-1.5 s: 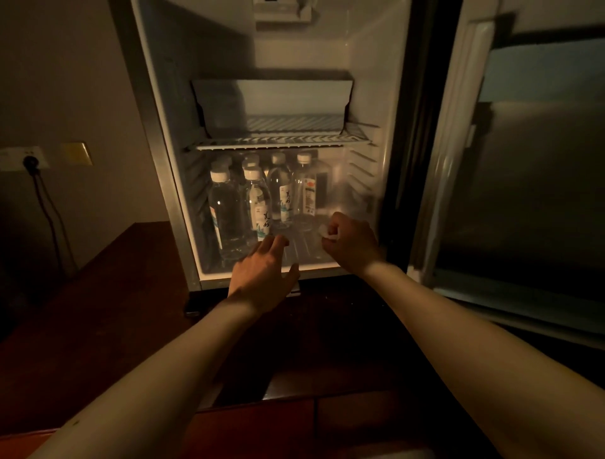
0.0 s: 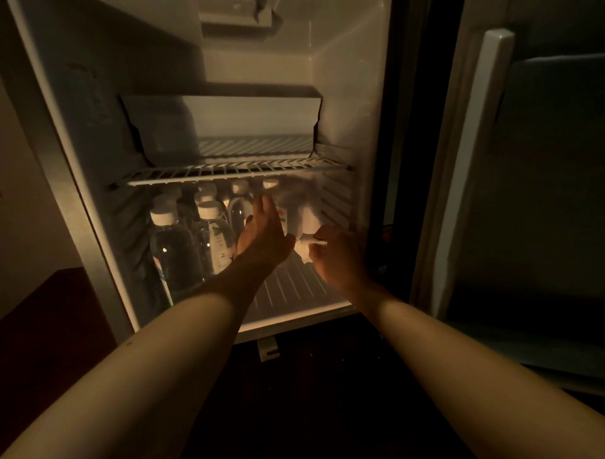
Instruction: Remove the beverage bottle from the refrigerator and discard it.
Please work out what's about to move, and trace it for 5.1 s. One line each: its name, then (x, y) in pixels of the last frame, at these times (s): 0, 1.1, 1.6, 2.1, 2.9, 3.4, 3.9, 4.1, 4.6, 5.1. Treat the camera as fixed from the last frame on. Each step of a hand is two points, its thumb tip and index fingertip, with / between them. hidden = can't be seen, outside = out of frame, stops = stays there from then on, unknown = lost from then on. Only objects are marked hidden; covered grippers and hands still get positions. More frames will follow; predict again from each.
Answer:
crumpled white tissue: (306, 247) (318, 248) (355, 271) (516, 324) outside hidden hidden hidden outside outside
empty clear beverage bottle: (277, 210) (298, 235) (316, 282) (460, 358) outside hidden hidden hidden outside outside
left hand: (293, 239)/(270, 194) (317, 243)/(289, 202) (335, 270)/(304, 217) (476, 337)/(446, 264) outside unknown
right hand: (313, 243)/(313, 241) (322, 242)/(322, 253) (362, 273)/(366, 269) (526, 319)/(532, 318) outside unknown

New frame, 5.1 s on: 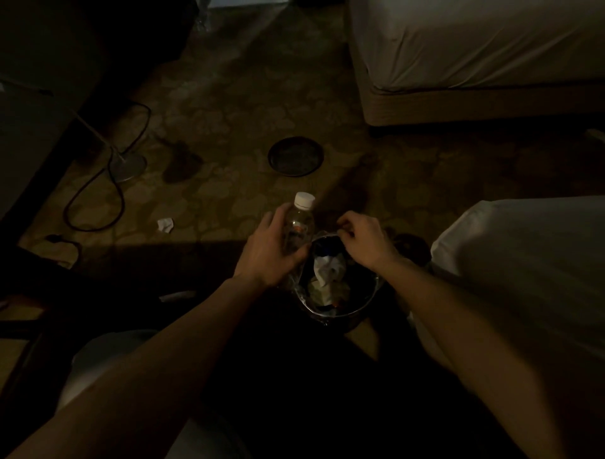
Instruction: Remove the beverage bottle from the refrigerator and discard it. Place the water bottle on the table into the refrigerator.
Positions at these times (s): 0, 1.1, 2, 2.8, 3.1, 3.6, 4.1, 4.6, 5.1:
empty clear beverage bottle: (298, 237) (324, 270) hidden hidden hidden hidden hidden hidden hidden
left hand: (309, 245)/(290, 200) (299, 257)/(276, 217) (225, 262)/(197, 217) outside unknown
right hand: (340, 231)/(339, 223) (330, 243)/(340, 225) (236, 248)/(239, 215) outside unknown

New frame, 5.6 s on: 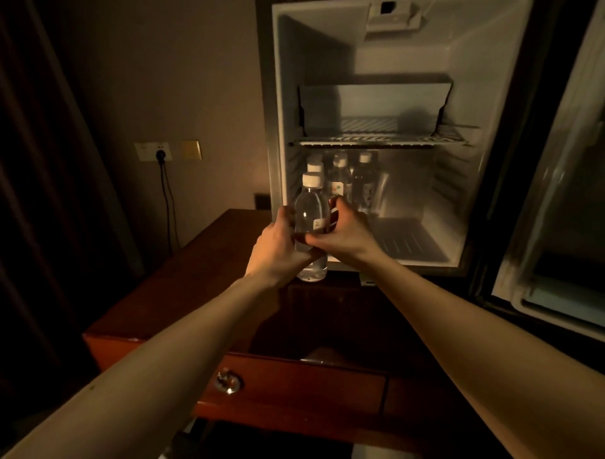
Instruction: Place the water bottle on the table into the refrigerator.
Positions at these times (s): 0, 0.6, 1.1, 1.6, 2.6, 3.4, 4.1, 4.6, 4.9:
water bottle with white and blue label: (312, 227) (202, 257) (200, 251) (206, 236) (212, 227) stops
water bottle with white and blue label: (316, 199) (316, 199) (316, 199) (311, 207) (312, 210) (245, 249) (242, 237) stops
left hand: (327, 249)/(301, 214) (218, 274)/(195, 243) (214, 270)/(191, 239) (216, 254)/(194, 222) (217, 259)/(197, 232) (195, 258)/(175, 229) (204, 274)/(188, 245) (206, 277)/(192, 248) (227, 271)/(216, 242)
right hand: (304, 238)/(317, 210) (215, 248)/(232, 238) (306, 221)/(316, 220) (295, 213)/(318, 190) (293, 216)/(315, 192) (221, 262)/(245, 234) (225, 243)/(247, 224) (227, 249)/(249, 229) (251, 251)/(260, 249)

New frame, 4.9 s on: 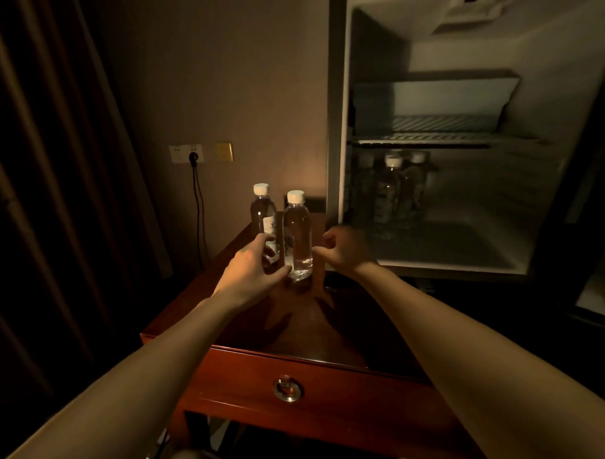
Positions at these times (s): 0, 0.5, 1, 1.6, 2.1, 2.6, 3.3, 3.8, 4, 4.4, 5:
water bottle with red and white label: (389, 196) (389, 196) (389, 196) (400, 194) (422, 203) (444, 218) (381, 237) (305, 246) (295, 242) (277, 243) (265, 248)
water bottle with white pictured label: (363, 194) (363, 194) (363, 194) (373, 192) (389, 204) (402, 218) (309, 236) (240, 245) (234, 245) (233, 243) (231, 241)
left hand: (293, 267)/(281, 237) (376, 262)/(364, 226) (397, 221)/(378, 187) (385, 194)/(368, 162) (399, 204)/(388, 171) (420, 220)/(406, 195) (332, 238)/(317, 202) (257, 242)/(241, 216) (249, 246)/(235, 223) (246, 238)/(235, 217) (244, 247)/(226, 214)
right hand: (312, 248)/(319, 246) (384, 245)/(391, 210) (402, 228)/(407, 202) (390, 196)/(401, 183) (408, 208)/(422, 183) (427, 221)/(445, 185) (366, 237)/(377, 194) (287, 253)/(300, 210) (280, 249)/(294, 207) (259, 245)/(277, 209) (249, 251)/(265, 216)

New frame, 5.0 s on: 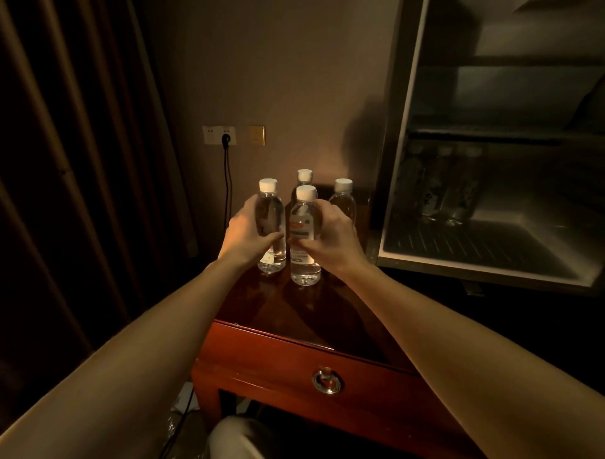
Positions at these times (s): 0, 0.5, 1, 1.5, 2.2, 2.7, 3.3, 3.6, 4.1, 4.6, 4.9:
water bottle with white calligraphy label: (435, 186) (435, 186) (435, 186) (435, 186) (437, 180) (445, 192) (444, 213) (416, 223) (311, 239) (265, 246) (255, 249)
water bottle with white and blue label: (463, 187) (463, 187) (463, 187) (463, 187) (464, 185) (474, 192) (489, 212) (470, 222) (365, 243) (328, 258) (311, 258)
left hand: (284, 234)/(267, 199) (302, 219)/(285, 205) (423, 234)/(403, 217) (457, 220)/(440, 202) (455, 186)/(439, 149) (465, 190)/(450, 165) (474, 208)/(445, 182) (442, 213)/(422, 186) (341, 228)/(310, 197) (289, 237)/(262, 210) (279, 241)/(252, 217)
right hand: (291, 239)/(308, 204) (342, 235)/(351, 212) (443, 227)/(448, 213) (469, 219)/(485, 196) (454, 182)/(473, 164) (465, 194)/(487, 173) (477, 209)/(501, 180) (456, 218)/(481, 181) (352, 246)/(368, 206) (311, 261)/(333, 218) (297, 263)/(314, 219)

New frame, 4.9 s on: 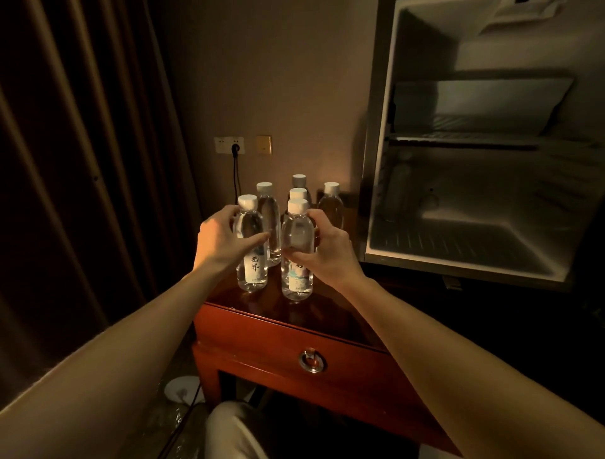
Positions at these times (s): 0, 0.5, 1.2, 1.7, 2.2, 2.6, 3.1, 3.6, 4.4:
clear water bottle with white cap: (400, 187) (400, 187) (400, 187) (400, 187) (400, 187) (400, 183) (427, 192) (458, 223) (357, 252)
left hand: (270, 236)/(247, 215) (271, 232)/(250, 207) (359, 197)/(347, 167) (431, 231)/(414, 212) (425, 216)/(412, 195) (418, 219)/(393, 194) (427, 230)/(410, 204) (432, 234)/(413, 213) (342, 256)/(320, 247)
right hand: (285, 254)/(300, 216) (281, 252)/(301, 212) (369, 222)/(384, 198) (432, 223)/(446, 199) (417, 209)/(432, 190) (399, 191)/(407, 171) (411, 201)/(431, 179) (435, 220)/(456, 190) (332, 258)/(350, 214)

